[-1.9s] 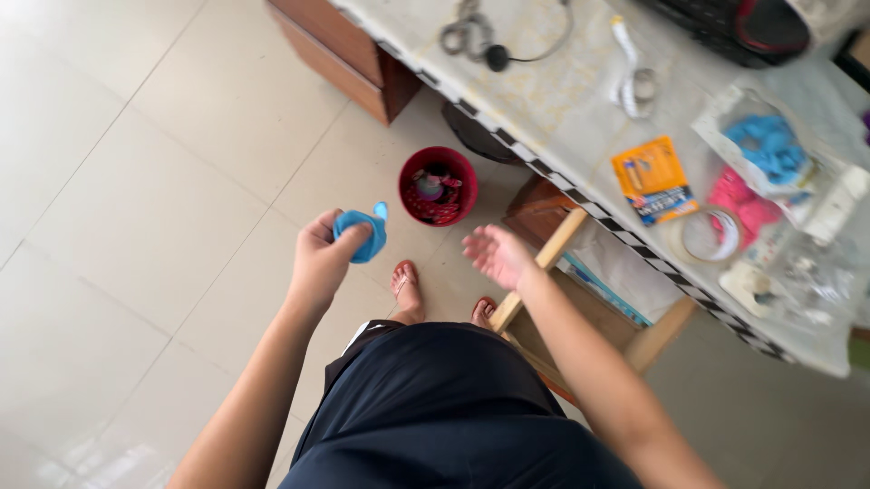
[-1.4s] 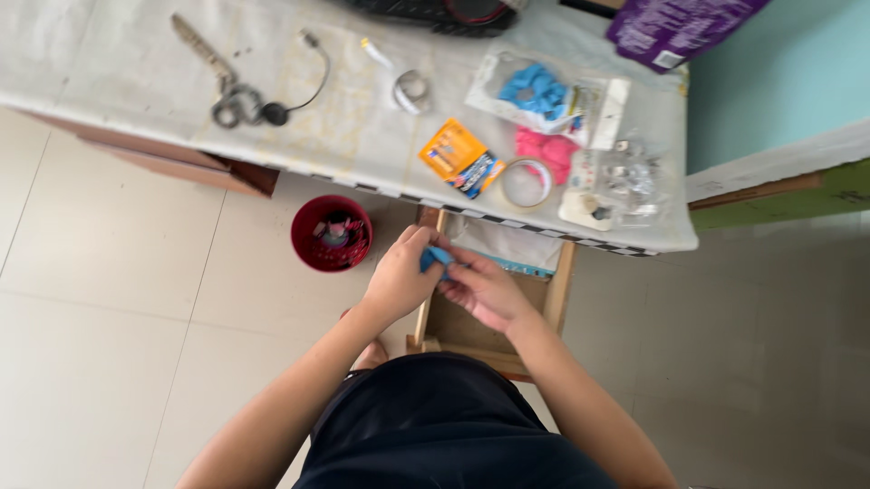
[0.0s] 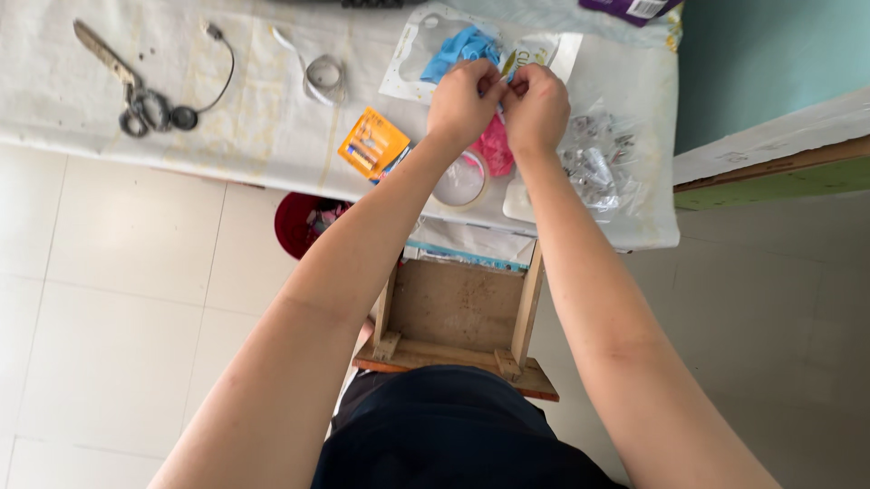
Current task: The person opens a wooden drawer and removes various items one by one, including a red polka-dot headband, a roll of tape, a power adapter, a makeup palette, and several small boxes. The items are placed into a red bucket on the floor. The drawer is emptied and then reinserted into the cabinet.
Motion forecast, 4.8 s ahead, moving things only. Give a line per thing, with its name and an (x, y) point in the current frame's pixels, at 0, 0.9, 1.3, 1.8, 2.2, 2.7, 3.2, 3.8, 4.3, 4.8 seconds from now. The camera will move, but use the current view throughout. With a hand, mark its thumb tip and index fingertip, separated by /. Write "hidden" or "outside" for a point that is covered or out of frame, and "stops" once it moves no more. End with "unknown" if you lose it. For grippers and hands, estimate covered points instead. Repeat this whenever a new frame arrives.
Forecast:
small blue balloon: (502, 79) (475, 106) stops
white plastic zip bag with blue edge: (470, 244) (437, 221) (440, 222) (433, 275) (401, 296) (383, 274) (450, 255) (480, 264) (466, 260) (446, 268)
left hand: (501, 85)/(493, 81) (324, 313)/(321, 299) (328, 329)/(325, 316) (377, 318)/(372, 307) (356, 322)/(358, 312) (345, 247)/(365, 237) (371, 267)/(387, 273) (389, 283)/(399, 280) (356, 274)/(375, 270) (328, 276)/(347, 269)
right hand: (508, 90)/(511, 86) (485, 224)/(476, 233) (471, 227)/(469, 230) (455, 318)/(451, 319) (437, 344)/(499, 306) (411, 261)/(419, 239) (480, 214)/(476, 201) (576, 222)/(561, 213) (591, 216)/(574, 206) (572, 227)/(579, 220)

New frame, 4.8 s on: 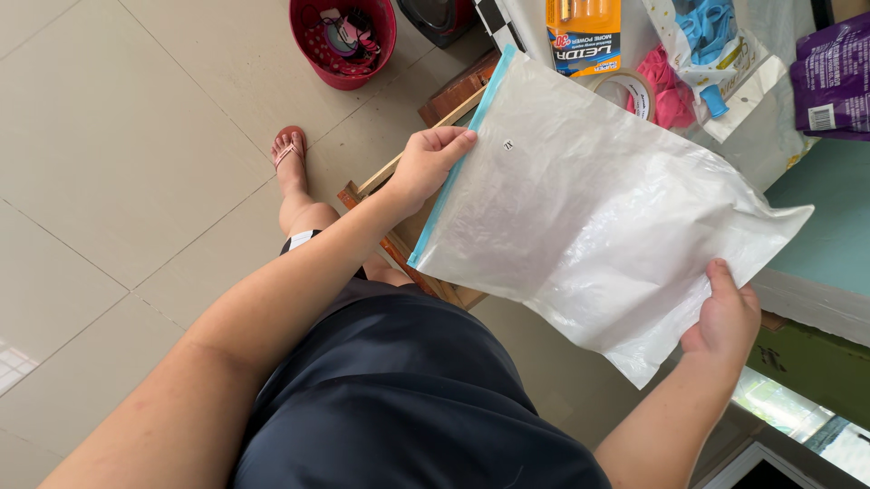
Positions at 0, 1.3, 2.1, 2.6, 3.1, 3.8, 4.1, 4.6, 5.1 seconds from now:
purple and blue flat package: hidden (528, 176) (493, 229) hidden hidden (770, 151) (770, 151) hidden hidden
wooden drawer: (424, 217) (424, 217) (424, 217) (482, 189) (480, 195) (476, 204) (469, 210) (412, 138) (412, 138)
slim mint green box: hidden hidden hidden (489, 95) (489, 95) (511, 114) (490, 128) (405, 161) (355, 98)
right hand: (720, 261)/(713, 257) (531, 189)/(517, 190) (525, 251)/(523, 248) (744, 236)/(743, 235) unknown

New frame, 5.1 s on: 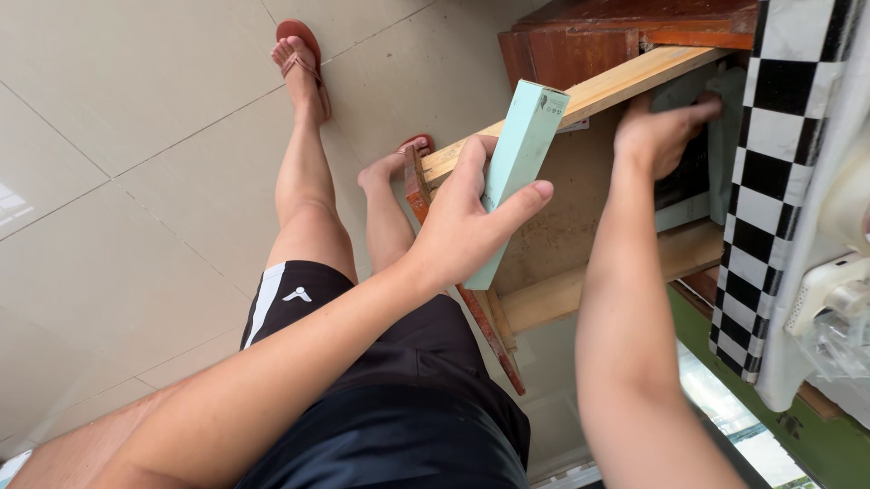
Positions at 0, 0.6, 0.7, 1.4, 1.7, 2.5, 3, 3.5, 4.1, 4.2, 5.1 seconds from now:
slim mint green box: (514, 179) (517, 197) (511, 197) (366, 113) (304, 65) outside outside outside outside stops
slim mint green box: (680, 92) (541, 204) (532, 196) (384, 76) (318, 17) outside outside outside outside stops
slim mint green box: (725, 143) (725, 143) (725, 143) (573, 168) outside outside outside outside stops
black makeup palette: (687, 174) (687, 174) (687, 174) (687, 174) (687, 174) (687, 174) (687, 174) (687, 174) (624, 176) (621, 179) (597, 223)
left hand: (545, 190)/(513, 154) (565, 227)/(524, 179) (559, 226)/(521, 179) (436, 144)/(407, 98) (366, 66)/(343, 40) outside outside outside (496, 115)/(482, 86) (520, 134)/(507, 100) (570, 235)/(542, 179)
right hand: (653, 102)/(719, 102) (566, 238)/(581, 209) (623, 208)/(639, 181) (551, 196)/(588, 155) (504, 8)/outside outside outside (543, 187)/(573, 155) (610, 184)/(661, 187) (639, 178)/(664, 191) (572, 225)/(638, 182)

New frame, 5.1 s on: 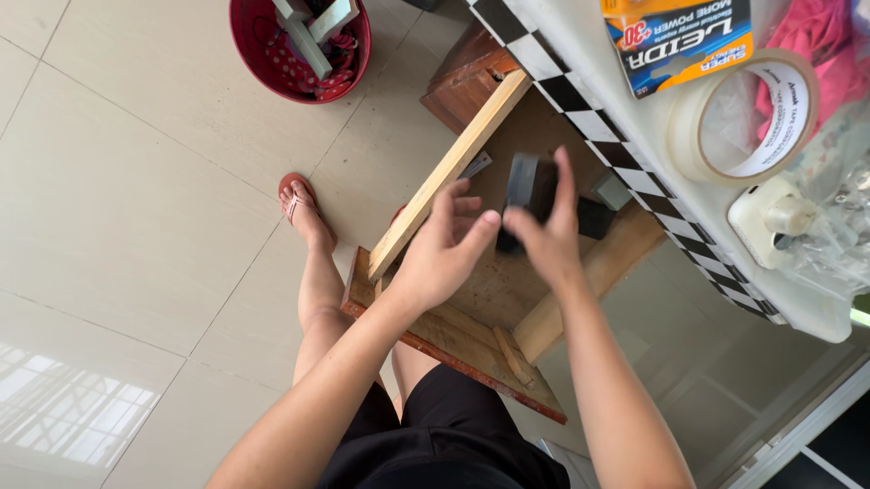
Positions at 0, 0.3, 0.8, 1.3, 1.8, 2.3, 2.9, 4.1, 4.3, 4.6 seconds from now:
black makeup palette: (525, 201) (488, 277) (470, 257) (443, 250) (427, 256) (434, 259) (441, 262) (506, 284) (527, 290) (487, 303)
small black device with screen: (591, 217) (591, 217) (564, 211) (550, 254) (538, 253) (525, 253) (527, 256) (686, 284) (734, 250) (822, 151)
left hand: (494, 222)/(463, 183) (503, 265)/(468, 221) (467, 256)/(446, 226) (428, 253)/(417, 222) (412, 258)/(402, 229) (413, 259)/(403, 233) (412, 261)/(403, 233) (445, 268)/(437, 238) (457, 270)/(447, 240) (425, 274)/(415, 248)
right hand: (509, 211)/(560, 148) (477, 287)/(503, 213) (558, 232)/(572, 192) (566, 246)/(547, 221) (549, 254)/(529, 225) (517, 282)/(523, 215) (511, 293)/(522, 217) (720, 330)/(708, 239) (769, 292)/(770, 219) (842, 178)/outside

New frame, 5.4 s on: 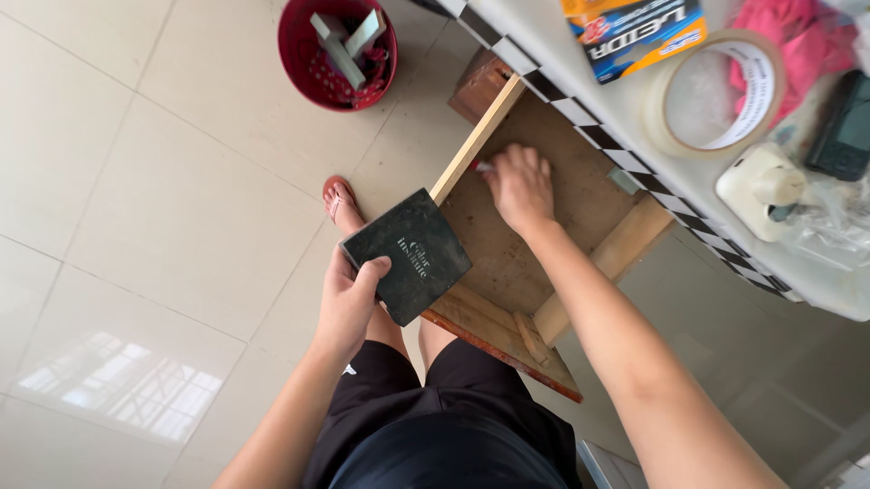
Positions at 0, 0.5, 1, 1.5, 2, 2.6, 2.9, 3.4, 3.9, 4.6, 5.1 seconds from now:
slim mint green box: (624, 179) (624, 179) (624, 179) (624, 179) (624, 179) (631, 160) (477, 191) (294, 79) stops
black makeup palette: (406, 255) (406, 245) (397, 240) (393, 237) (335, 216) (384, 215) (346, 207) (313, 224) (421, 327) outside outside
red-capped marker and flat white strip: (484, 167) (545, 111) (542, 117) (496, 127) hidden hidden hidden hidden hidden hidden hidden
left hand: (381, 261)/(379, 243) (380, 251)/(377, 227) (373, 247)/(369, 224) (368, 243)/(365, 223) (322, 228)/(309, 203) (374, 228)/(362, 193) (334, 216)/(323, 187) (288, 236)/(269, 192) (379, 350)/(364, 181) outside/(473, 244) outside/(485, 300)
right hand: (492, 175)/(498, 165) (527, 116)/(534, 121) (532, 122)/(540, 123) (468, 142)/(469, 139) (369, 145)/(366, 112) (610, 182)/(663, 167) (467, 224)/(500, 183) (343, 128)/(350, 66) (413, 464)/(425, 208) outside/(550, 329) outside/(546, 374)

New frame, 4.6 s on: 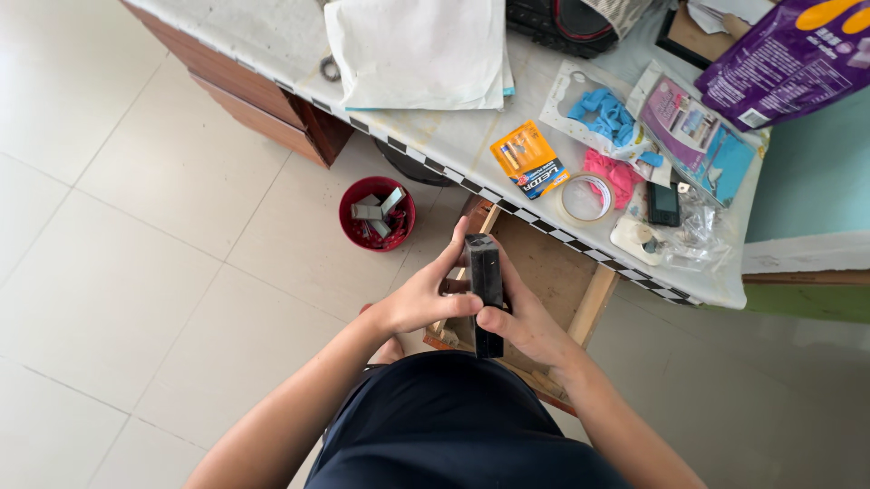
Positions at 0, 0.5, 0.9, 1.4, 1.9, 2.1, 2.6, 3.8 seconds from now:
black makeup palette: (485, 295) (486, 292) (501, 270) (548, 264) (554, 272) (558, 278) (565, 280) (384, 293)
left hand: (473, 302)/(462, 216) (436, 303)/(467, 225) (403, 249)/(466, 225) (430, 253)/(457, 231) (476, 291)/(471, 236) (476, 284)/(468, 231) (487, 275)/(478, 220) (371, 277)/(366, 271)
right hand: (482, 316)/(487, 234) (532, 301)/(498, 266) (600, 262)/(553, 246) (708, 254)/(636, 215) (716, 236)/(647, 214) (728, 245)/(638, 214) (731, 256)/(658, 211) (386, 297)/(405, 252)

